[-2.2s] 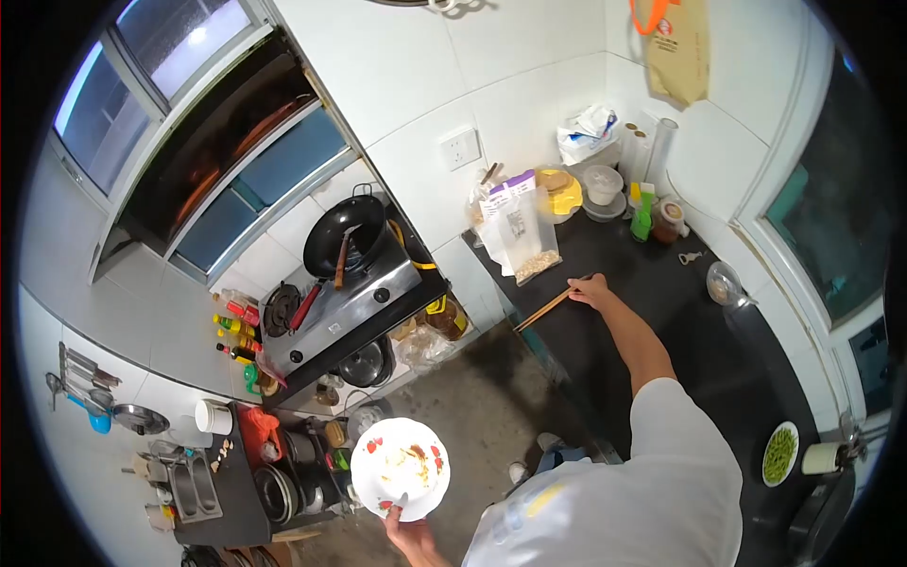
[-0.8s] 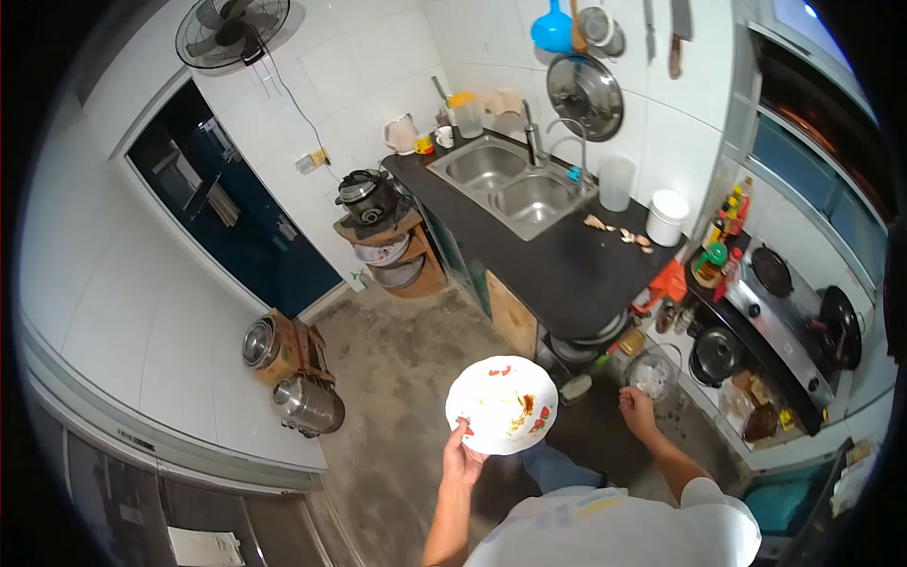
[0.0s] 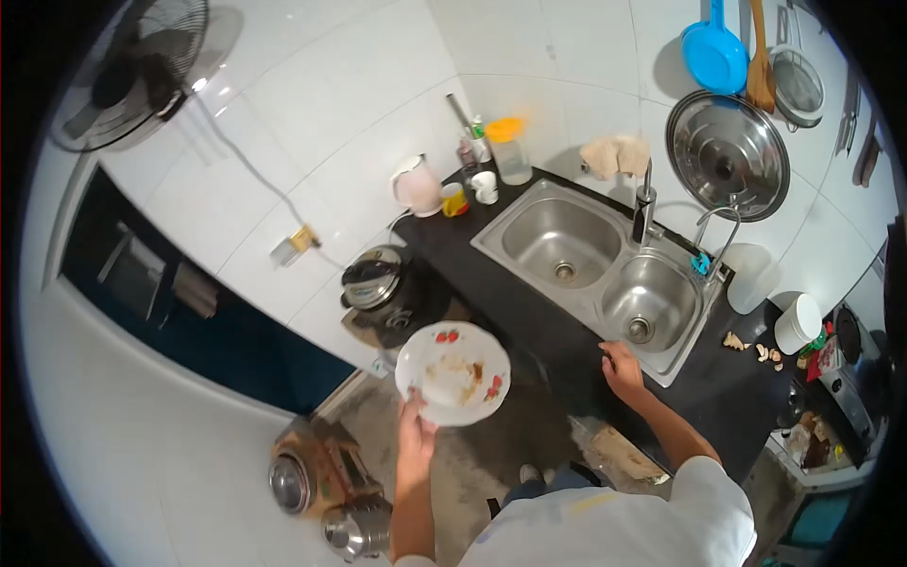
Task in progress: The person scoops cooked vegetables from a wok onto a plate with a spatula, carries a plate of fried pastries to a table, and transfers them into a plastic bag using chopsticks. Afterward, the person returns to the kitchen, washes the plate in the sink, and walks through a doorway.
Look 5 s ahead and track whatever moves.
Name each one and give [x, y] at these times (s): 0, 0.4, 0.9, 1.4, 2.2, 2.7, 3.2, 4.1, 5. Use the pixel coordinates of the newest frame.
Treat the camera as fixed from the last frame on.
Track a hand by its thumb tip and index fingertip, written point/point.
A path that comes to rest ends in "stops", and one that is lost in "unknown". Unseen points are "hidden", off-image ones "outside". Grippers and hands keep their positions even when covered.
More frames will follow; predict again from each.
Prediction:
white plate with red flower pattern: [452, 373] [546, 245] [575, 265] [575, 275] [574, 263] [574, 263] [574, 263] hidden hidden
left hand: [421, 393]/[422, 381] [525, 240]/[525, 241] [558, 257]/[557, 258] [558, 263]/[556, 268] [579, 248]/[582, 253] [587, 238]/[593, 249] [560, 255]/[564, 256] [593, 531]/[606, 518] unknown
right hand: [608, 358]/[605, 344] [643, 247]/[650, 223] [639, 245]/[648, 220] [632, 246]/[645, 220] [637, 254]/[638, 258] [646, 241]/[642, 242] [629, 295]/[635, 290] outside unknown

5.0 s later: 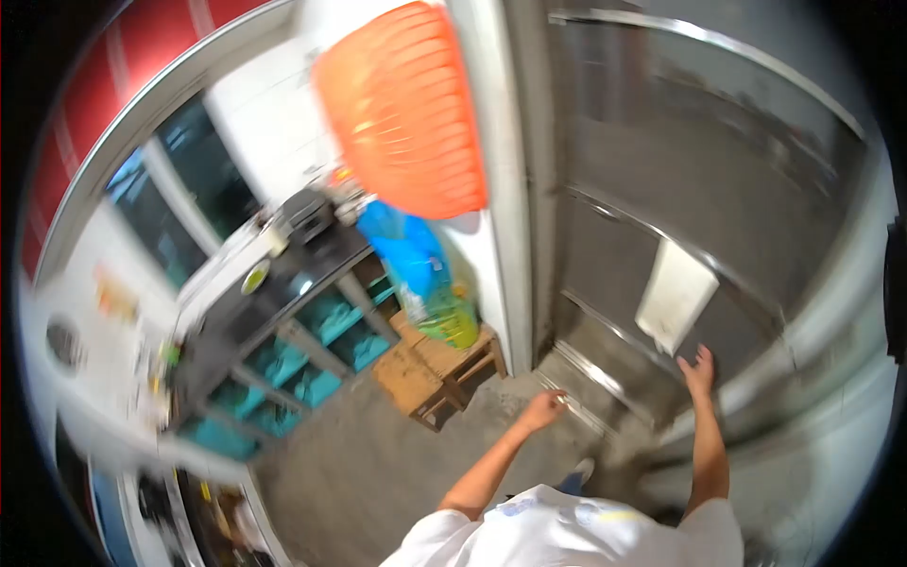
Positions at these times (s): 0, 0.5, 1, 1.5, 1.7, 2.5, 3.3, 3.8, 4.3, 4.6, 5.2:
white hand towel: [675, 295] [709, 317] [705, 314] [704, 313] [703, 316] [718, 326] hidden hidden hidden hidden hidden
metal screen door: [694, 227] [694, 227] [694, 227] [694, 227] [694, 227] [692, 163] [735, 195] [770, 236] [666, 291] [630, 356] [630, 356]
left hand: [564, 405]/[563, 395] [649, 346]/[648, 339] [679, 366]/[681, 352] [694, 342]/[689, 338] [693, 337]/[690, 335] [633, 309]/[636, 308] [547, 131]/[537, 127] [515, 113]/[509, 112] [573, 86]/[575, 85] [620, 105]/[623, 103] [710, 108]/[714, 107]
right hand: [679, 361]/[698, 345] [724, 320]/[724, 319] [690, 338]/[684, 335] [702, 338]/[690, 320] [692, 338]/[685, 330] [613, 218]/[606, 195] [655, 235]/[657, 235] [663, 247]/[664, 250] [600, 228]/[602, 233] [588, 249]/[588, 256] [694, 238]/[694, 244]

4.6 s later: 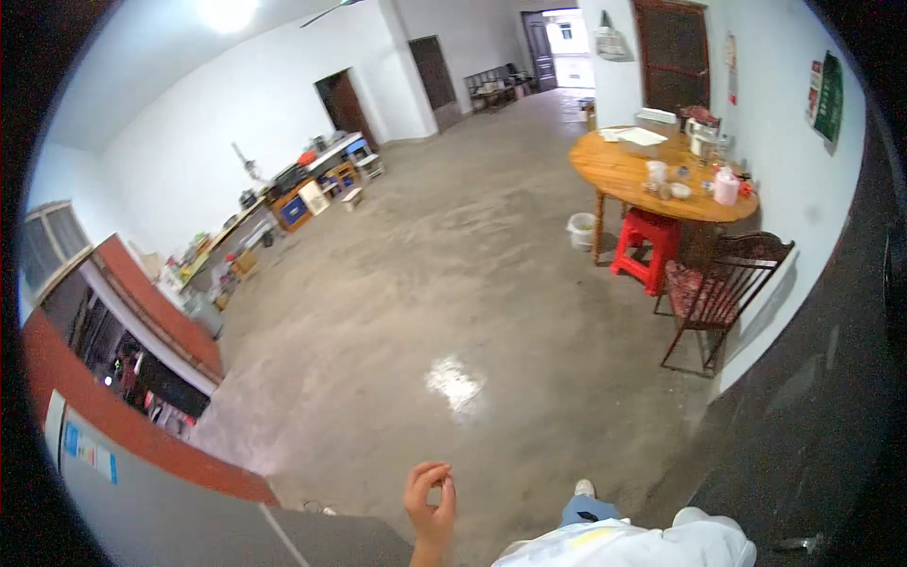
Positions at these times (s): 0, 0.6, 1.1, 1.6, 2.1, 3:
left hand: [449, 480]/[449, 472] [566, 239]/[566, 229] [492, 130]/[477, 112] [557, 216]/[559, 215] [575, 178]/[575, 181] [553, 159]/[554, 164]
right hand: [643, 511]/[646, 508] [664, 367]/[666, 368] [615, 119]/[615, 112] [581, 214]/[580, 214] [584, 184]/[583, 188] [563, 168]/[563, 172]

